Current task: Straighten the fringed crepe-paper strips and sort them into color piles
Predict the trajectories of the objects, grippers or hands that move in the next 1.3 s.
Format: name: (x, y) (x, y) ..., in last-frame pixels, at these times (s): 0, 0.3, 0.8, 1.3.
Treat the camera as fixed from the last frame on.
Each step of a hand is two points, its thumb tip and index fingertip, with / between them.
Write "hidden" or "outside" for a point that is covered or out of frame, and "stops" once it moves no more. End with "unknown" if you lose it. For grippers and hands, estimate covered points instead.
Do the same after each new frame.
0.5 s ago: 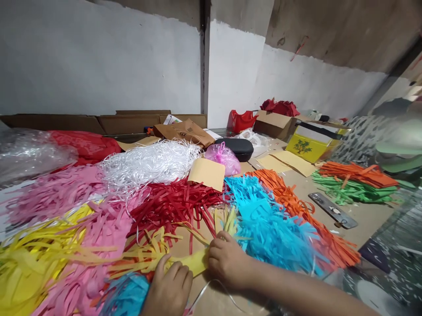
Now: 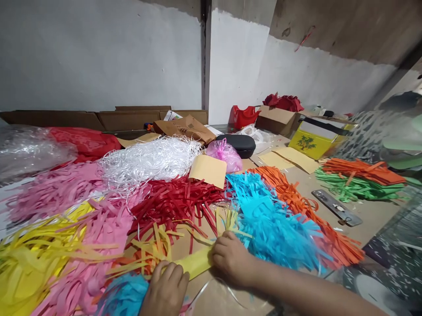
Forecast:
left hand: (179, 279)/(188, 280) (176, 265)/(179, 276) (177, 261)/(183, 261) (183, 261)/(184, 266)
right hand: (209, 266)/(214, 265) (208, 253)/(212, 254) (207, 253)/(205, 245) (205, 254)/(206, 251)

